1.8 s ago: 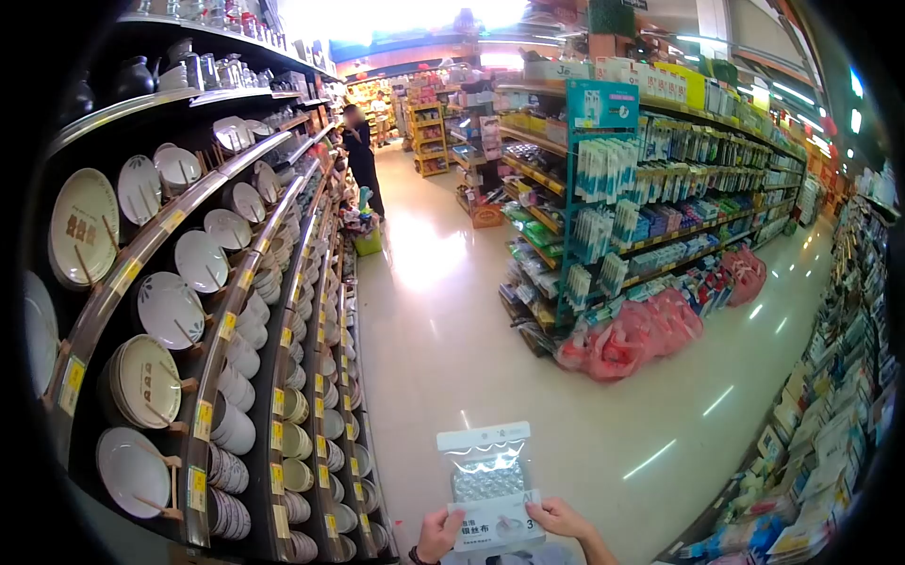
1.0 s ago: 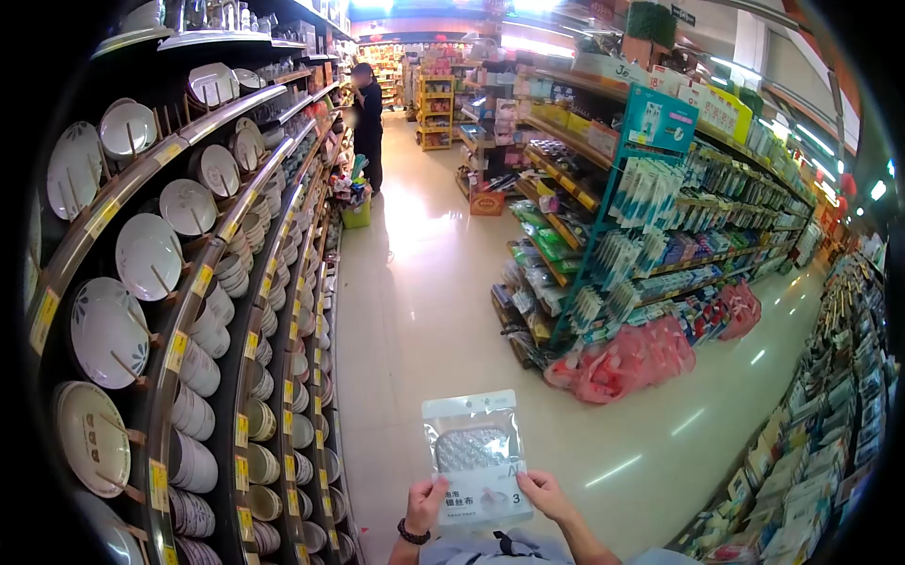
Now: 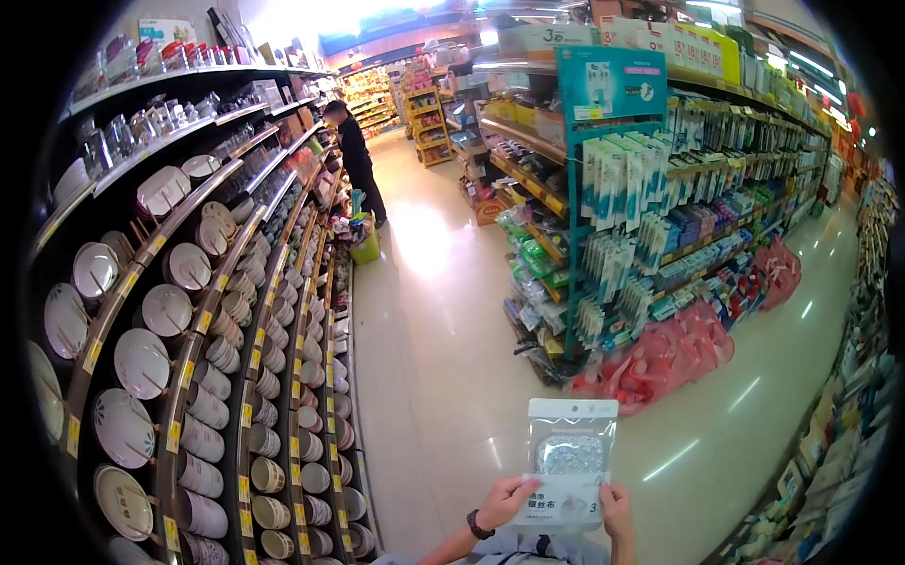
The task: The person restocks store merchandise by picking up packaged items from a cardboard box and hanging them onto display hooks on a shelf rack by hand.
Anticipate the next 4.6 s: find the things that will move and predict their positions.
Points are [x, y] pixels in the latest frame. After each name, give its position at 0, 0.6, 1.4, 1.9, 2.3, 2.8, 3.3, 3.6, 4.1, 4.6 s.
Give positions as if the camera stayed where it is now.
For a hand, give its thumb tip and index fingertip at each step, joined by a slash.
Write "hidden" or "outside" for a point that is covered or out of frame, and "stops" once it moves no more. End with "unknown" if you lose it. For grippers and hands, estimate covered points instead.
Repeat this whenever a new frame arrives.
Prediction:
silver scouring cloth packet: [568, 462] [650, 437] [713, 404] [781, 385] [807, 386] [840, 368] [847, 353] [855, 342] [866, 346] [876, 362]
left hand: [534, 485]/[541, 486] [641, 454]/[642, 455] [712, 400]/[709, 409] [780, 366]/[778, 376] [811, 369]/[805, 378] [844, 352]/[842, 361] [850, 338]/[848, 346] [856, 324]/[854, 330] [867, 327]/[865, 331] [879, 344]/[879, 347]
right hand: [600, 484]/[590, 495] [680, 457]/[670, 465] [740, 419]/[733, 425] [803, 395]/[796, 398] [821, 404]/[815, 403] [854, 380]/[849, 379] [860, 359]/[856, 360] [869, 339]/[865, 341] [875, 341]/[872, 343] [881, 357]/[879, 358]

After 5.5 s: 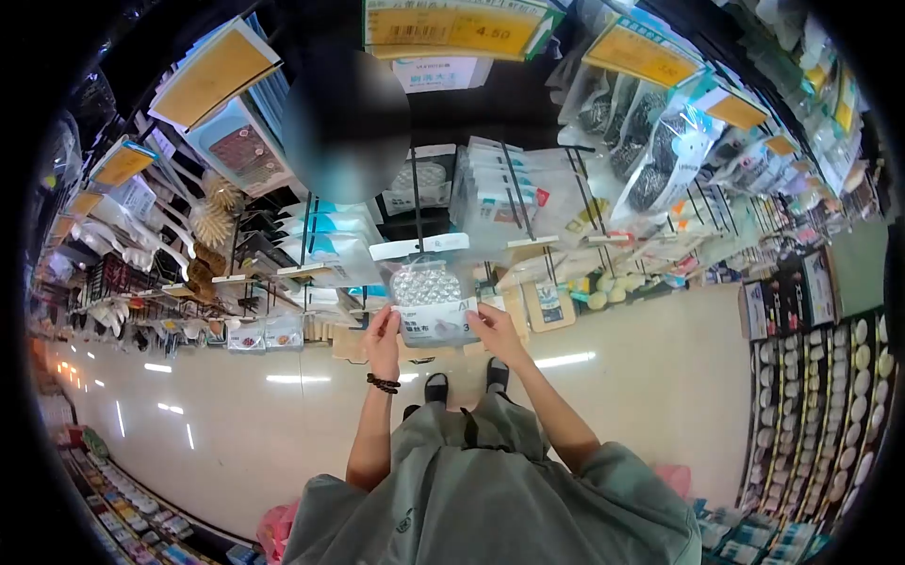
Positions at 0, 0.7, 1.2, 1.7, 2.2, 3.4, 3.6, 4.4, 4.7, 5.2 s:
silver scouring cloth packet: [427, 291] [417, 222] [401, 190] hidden hidden hidden hidden hidden hidden hidden
left hand: [394, 314]/[390, 304] [387, 254]/[386, 249] [390, 248]/[382, 237] [578, 354]/[579, 353] [713, 376]/[711, 376] [804, 368]/[803, 368] [807, 356]/[806, 356] [815, 337]/[814, 338] [821, 338]/[820, 340] [825, 323]/[824, 323]
right hand: [469, 315]/[466, 315] [462, 265]/[464, 252] [543, 349]/[540, 343] [683, 410]/[678, 407] [729, 407]/[725, 405] [804, 371]/[801, 370] [807, 361]/[804, 360] [873, 347]/[874, 348] [873, 340]/[875, 341] [868, 347]/[870, 345]

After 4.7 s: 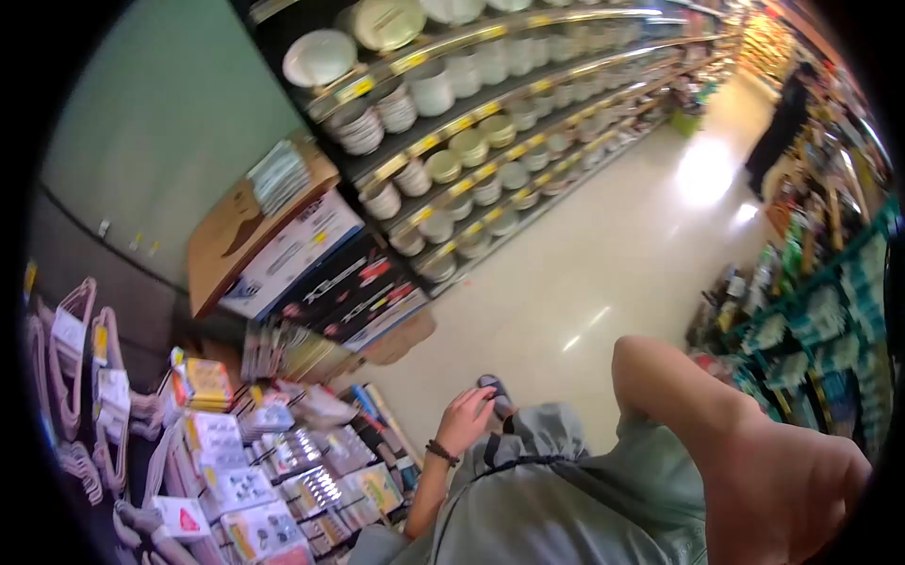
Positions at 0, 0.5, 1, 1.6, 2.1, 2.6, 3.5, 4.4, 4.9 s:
silver scouring cloth packet: [277, 174] [277, 174] [277, 174] [274, 169] [278, 174] [395, 192] [564, 407] [670, 497] [705, 549]
left hand: [491, 404]/[491, 391] [391, 328]/[389, 320] [272, 222]/[271, 217] [262, 195]/[254, 186] [281, 212]/[277, 207] [346, 228]/[342, 215] [560, 368]/[571, 366] [700, 478]/[703, 472] [733, 543]/[737, 539]

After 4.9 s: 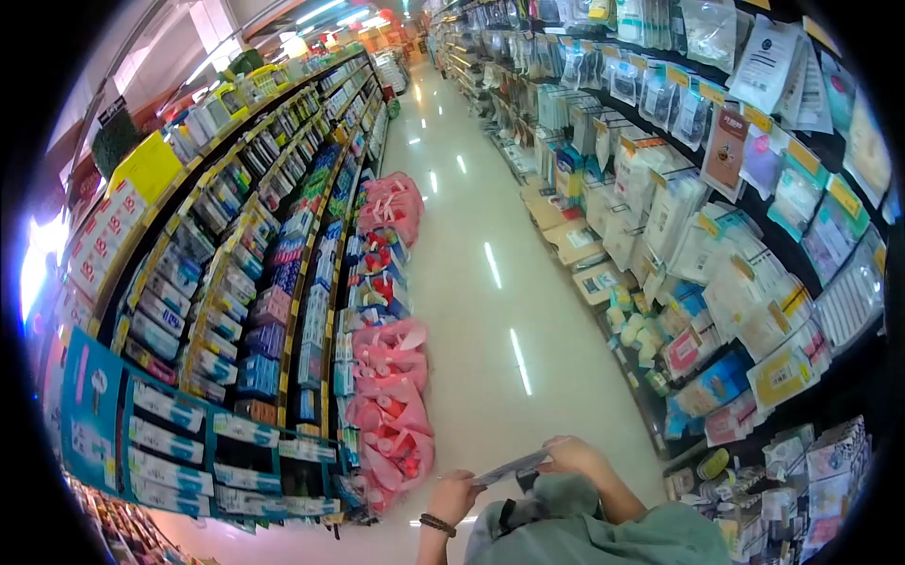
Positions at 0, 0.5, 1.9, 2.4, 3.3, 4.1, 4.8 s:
silver scouring cloth packet: [511, 468] [533, 370] [514, 152] [534, 133] [548, 122] stops
left hand: [486, 490]/[478, 483] [490, 377]/[488, 377] [486, 146]/[489, 144] [515, 139]/[518, 140] [531, 123]/[535, 125] stops
right hand: [542, 470]/[544, 461] [543, 384]/[541, 382] [515, 172]/[512, 164] [537, 145]/[537, 147] [538, 125]/[540, 128] stops

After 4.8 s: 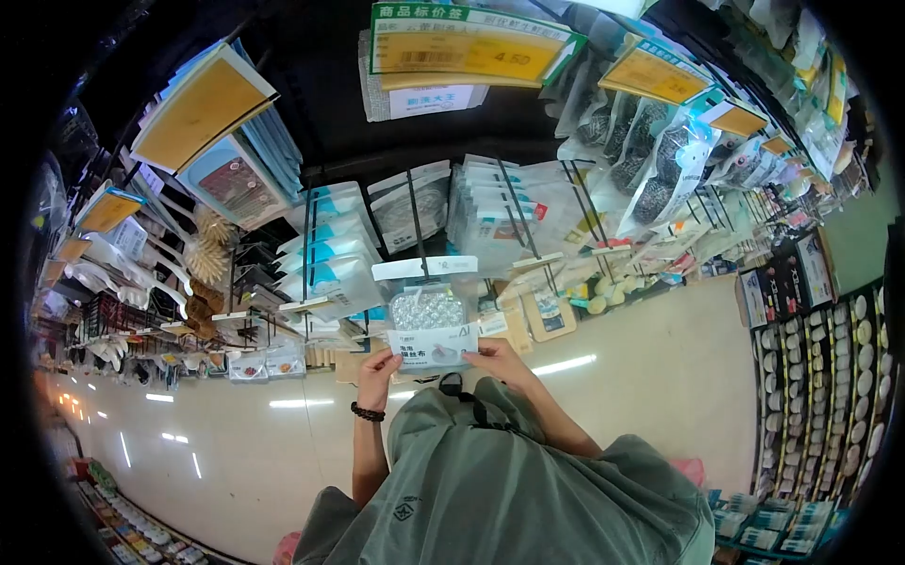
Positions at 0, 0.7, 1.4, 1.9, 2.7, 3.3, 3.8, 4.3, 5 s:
silver scouring cloth packet: [428, 312] [429, 308] [422, 237] [410, 209] hidden hidden hidden hidden hidden
left hand: [399, 359]/[401, 350] [407, 354]/[407, 344] [401, 288]/[402, 284] [416, 290]/[409, 286] [642, 431]/[641, 432] [707, 454]/[704, 456] [748, 406]/[746, 407] [779, 394]/[778, 395] [803, 350]/[803, 352]
right hand: [466, 357]/[458, 348] [468, 345]/[463, 338] [463, 316]/[477, 290] [532, 379]/[527, 372] [683, 443]/[679, 438] [718, 466]/[714, 464] [757, 423]/[752, 422] [790, 393]/[787, 392] [808, 348]/[805, 347]

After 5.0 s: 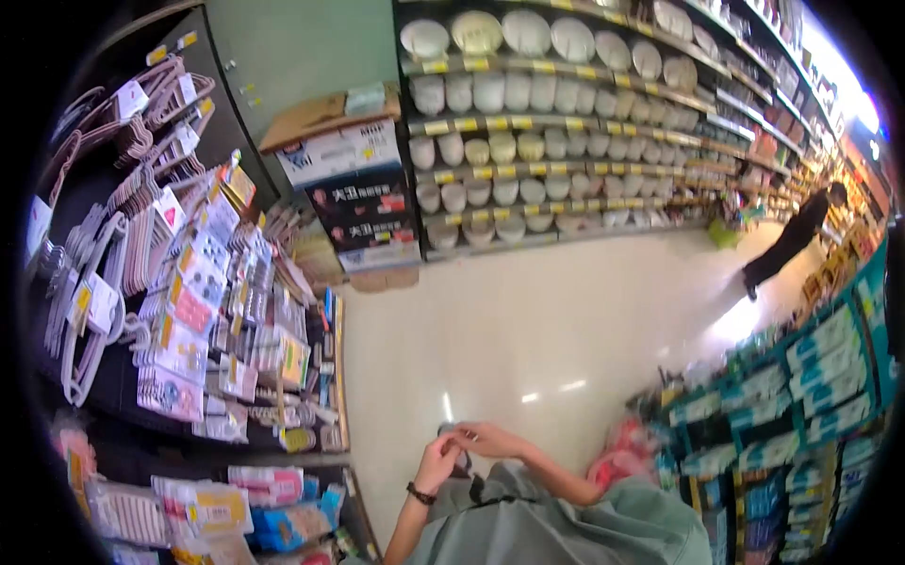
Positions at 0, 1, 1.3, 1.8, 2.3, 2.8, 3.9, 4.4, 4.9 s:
silver scouring cloth packet: [365, 97] [365, 97] [365, 97] [365, 97] [364, 97] [358, 108] [396, 282] [377, 370] [358, 470]
left hand: [459, 445]/[463, 436] [365, 225]/[368, 220] [365, 179]/[369, 178] [350, 117]/[350, 115] [350, 99]/[345, 97] [352, 119]/[339, 117] [384, 272]/[379, 287] [374, 375]/[374, 392] [373, 498]/[372, 512]
right hand: [457, 439]/[451, 435] [369, 212]/[365, 216] [372, 171]/[368, 176] [376, 104]/[379, 104] [383, 95]/[383, 98] [374, 111]/[370, 115] [363, 259]/[360, 276] [345, 376]/[353, 392] [339, 496]/[351, 510]

